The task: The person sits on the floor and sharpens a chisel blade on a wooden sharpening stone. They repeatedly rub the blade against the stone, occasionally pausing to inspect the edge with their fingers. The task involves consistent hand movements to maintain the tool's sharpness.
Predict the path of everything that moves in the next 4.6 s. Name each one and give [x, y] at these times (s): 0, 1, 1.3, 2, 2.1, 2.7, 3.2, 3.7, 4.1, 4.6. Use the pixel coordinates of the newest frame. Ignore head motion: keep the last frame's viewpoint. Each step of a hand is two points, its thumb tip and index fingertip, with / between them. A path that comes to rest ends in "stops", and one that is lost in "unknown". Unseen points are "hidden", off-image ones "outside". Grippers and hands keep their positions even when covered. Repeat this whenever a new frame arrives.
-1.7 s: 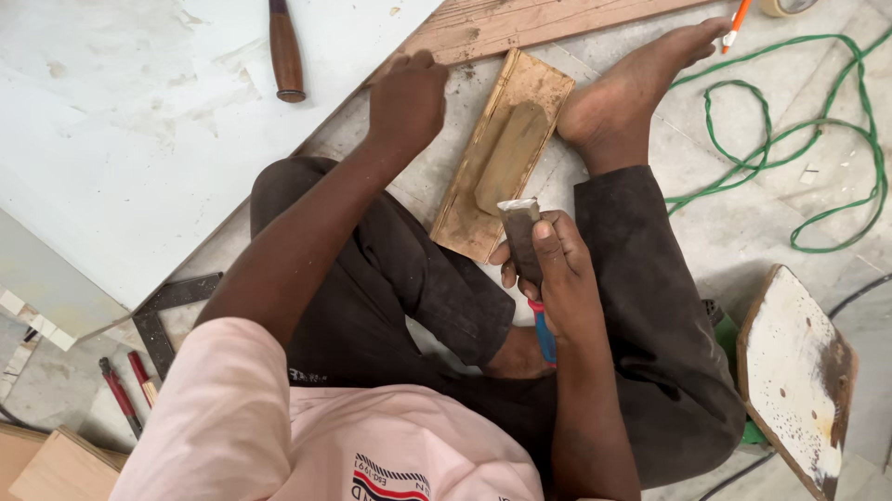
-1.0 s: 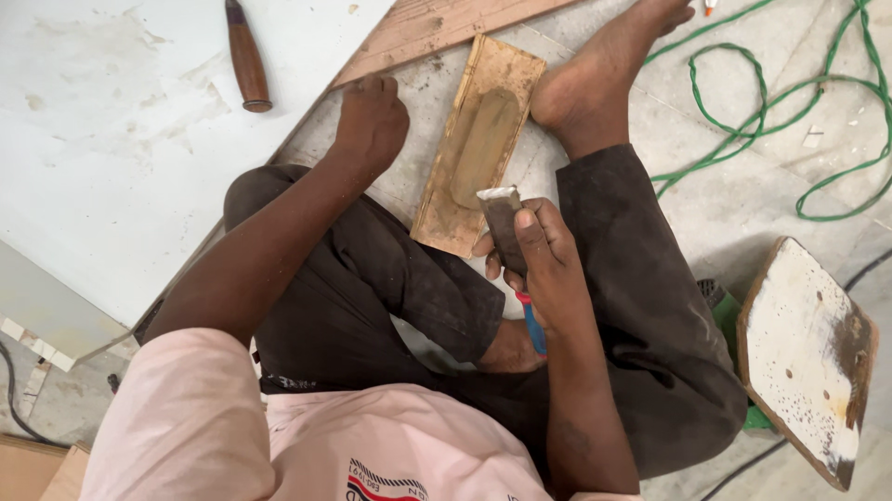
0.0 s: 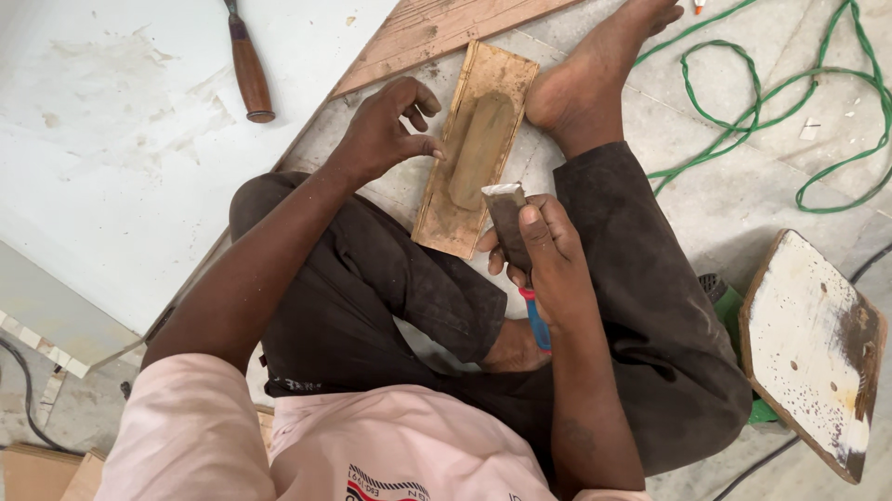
chisel with blue and red handle: [523, 273] [541, 238] [535, 256] [538, 250] [539, 250] [543, 255] [543, 254] [539, 250] [523, 265] [519, 277]
left hand: [448, 158]/[432, 111] [469, 196]/[474, 184] [484, 209]/[484, 183] [486, 194]/[483, 171] [481, 191]/[482, 172] [478, 195]/[474, 189] [461, 179]/[470, 178] [482, 198]/[483, 188] [480, 192]/[482, 185] [487, 198]/[486, 188]
right hand: [532, 203]/[508, 215] [495, 199]/[528, 182] [491, 214]/[535, 195] [484, 233]/[533, 196] [484, 235]/[533, 199] [480, 233]/[537, 202] [481, 230]/[539, 200] [486, 229]/[536, 201] [487, 230]/[526, 203] [503, 216]/[514, 202]

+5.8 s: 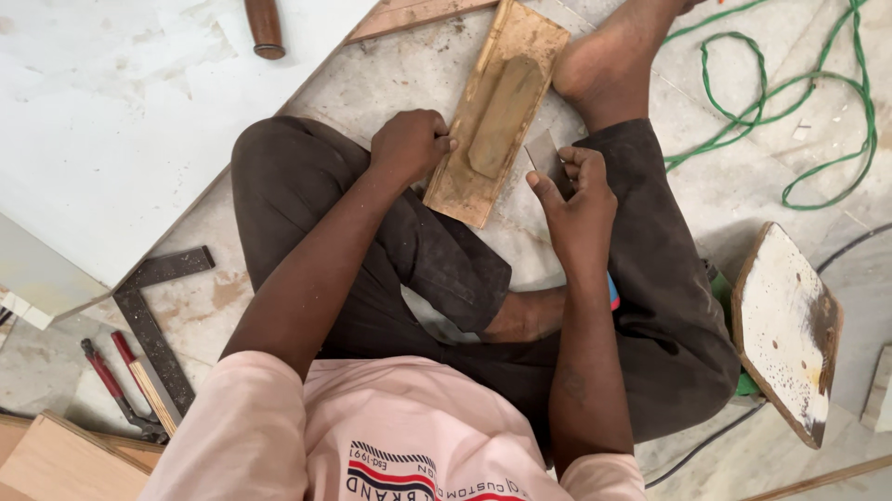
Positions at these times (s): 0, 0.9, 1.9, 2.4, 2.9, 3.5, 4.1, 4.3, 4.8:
chisel with blue and red handle: [576, 223] [550, 210] [515, 216] [512, 211] [600, 203] [587, 186] [598, 171] [577, 208] [595, 175]
left hand: [453, 146]/[443, 140] [490, 156]/[493, 143] [508, 172]/[491, 173] [499, 173]/[479, 174] [488, 198]/[487, 180] [513, 221]/[513, 151] [511, 201]/[517, 133] [494, 241]/[504, 154] [498, 206]/[514, 129]
right hand: [527, 174]/[565, 156] [515, 186]/[546, 161] [534, 165]/[519, 179] [539, 178]/[509, 181] [544, 172]/[556, 132] [526, 165]/[521, 136] [530, 142]/[529, 117] [517, 180]/[516, 158] [532, 152]/[529, 134]

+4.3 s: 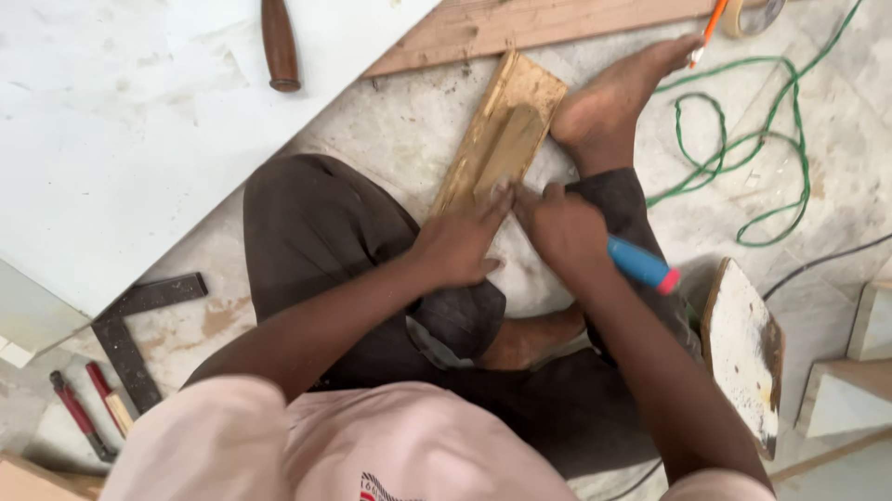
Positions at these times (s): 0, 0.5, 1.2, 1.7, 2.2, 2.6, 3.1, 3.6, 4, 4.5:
chisel with blue and red handle: [580, 234] [595, 202] [599, 186] [588, 203] [580, 229] [575, 228] [592, 204] [562, 245] [575, 236] [594, 192]
left hand: [499, 264]/[516, 181] [502, 229]/[519, 154] [500, 205]/[526, 133] [497, 215]/[532, 143] [484, 230]/[522, 166] [482, 237]/[511, 174] [489, 215]/[516, 150] [472, 256]/[508, 179] [471, 245]/[515, 173] [501, 228]/[521, 139]
right hand: [522, 204]/[520, 182] [535, 177]/[532, 159] [540, 160]/[539, 138] [536, 189]/[529, 158] [541, 202]/[530, 166] [534, 195]/[531, 176] [539, 167]/[540, 145] [525, 203]/[520, 179] [533, 196]/[528, 173] [539, 162]/[544, 145]

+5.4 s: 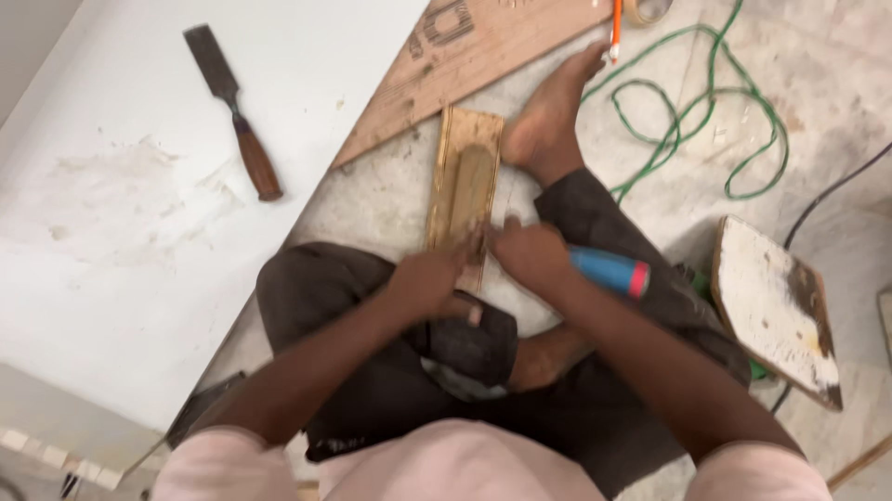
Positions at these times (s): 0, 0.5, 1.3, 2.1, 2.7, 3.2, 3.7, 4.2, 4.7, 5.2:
chisel with blue and red handle: [553, 253] [555, 221] [558, 209] [566, 220] [558, 238] [565, 209] [600, 148] [548, 266] [533, 292] [569, 236]
left hand: [481, 307]/[481, 217] [475, 285]/[474, 201] [478, 260]/[482, 191] [485, 264]/[483, 190] [469, 275]/[477, 205] [480, 252]/[491, 178] [511, 183]/[510, 105] [536, 236]/[527, 205] [517, 242]/[515, 230] [472, 246]/[462, 232]
right hand: [501, 235]/[491, 212] [505, 208]/[508, 205] [508, 195]/[498, 170] [507, 205]/[499, 178] [504, 223]/[499, 210] [505, 195]/[497, 176] [534, 126]/[542, 87] [612, 197]/[532, 198] [588, 221]/[511, 231] [495, 219]/[501, 184]

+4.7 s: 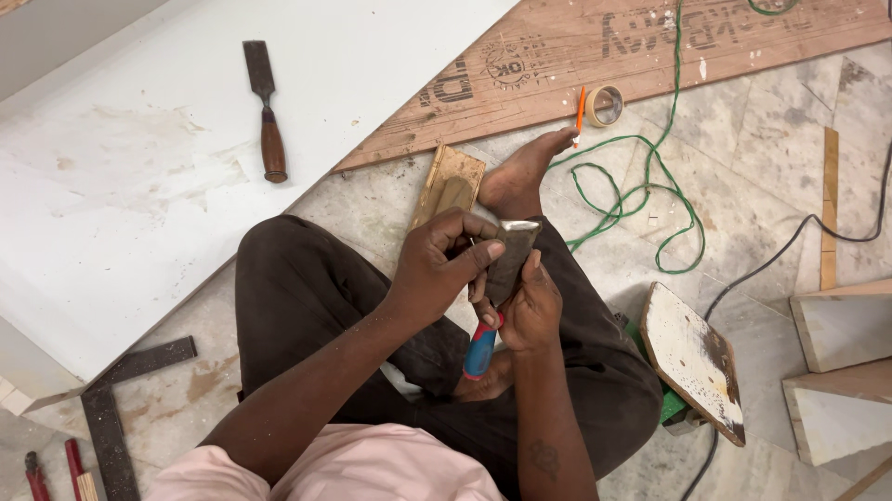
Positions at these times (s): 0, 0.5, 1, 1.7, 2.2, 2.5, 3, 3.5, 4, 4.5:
chisel with blue and red handle: [496, 303] [522, 288] [518, 282] [514, 314] [521, 284] [515, 307] [525, 277] [534, 276] [519, 322] [521, 292]
left hand: [497, 248]/[495, 242] [444, 280]/[437, 269] [454, 299]/[461, 252] [432, 321]/[455, 276] [448, 290]/[464, 251] [439, 313]/[459, 265] [457, 273]/[468, 239] [460, 291]/[475, 238] [455, 340]/[467, 270] [460, 314]/[469, 250]
right hand: [545, 251]/[487, 254] [466, 264]/[474, 239] [468, 263]/[467, 248] [466, 289]/[469, 277] [474, 267]/[476, 257] [466, 287]/[467, 266] [482, 256]/[484, 251] [490, 254]/[489, 243] [485, 290]/[479, 274] [485, 268]/[483, 256]

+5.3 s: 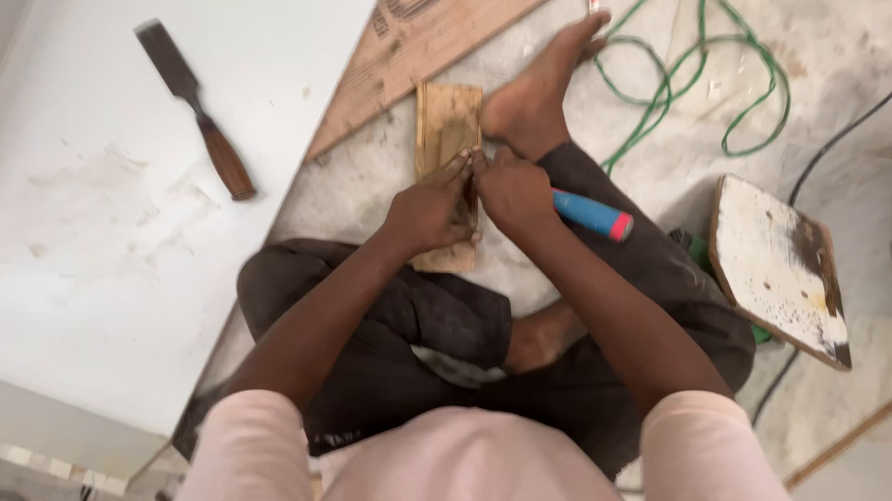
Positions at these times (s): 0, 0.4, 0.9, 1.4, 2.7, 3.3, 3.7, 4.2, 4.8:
chisel with blue and red handle: [539, 195] [538, 214] [541, 223] [581, 162] [527, 265] [528, 260] [529, 259] [540, 211] [547, 210]
left hand: [478, 251]/[468, 169] [469, 257]/[465, 188] [469, 245]/[467, 202] [474, 183]/[456, 118] [476, 214]/[435, 190] [431, 199]/[415, 202] [454, 214]/[427, 181] [454, 215]/[437, 189] [472, 248]/[466, 192]
right hand: [493, 189]/[491, 177] [491, 199]/[480, 174] [493, 211]/[482, 190] [520, 130]/[532, 91] [537, 204]/[515, 199] [545, 195]/[521, 194] [538, 197]/[511, 188] [480, 193]/[486, 164] [479, 205]/[469, 177]

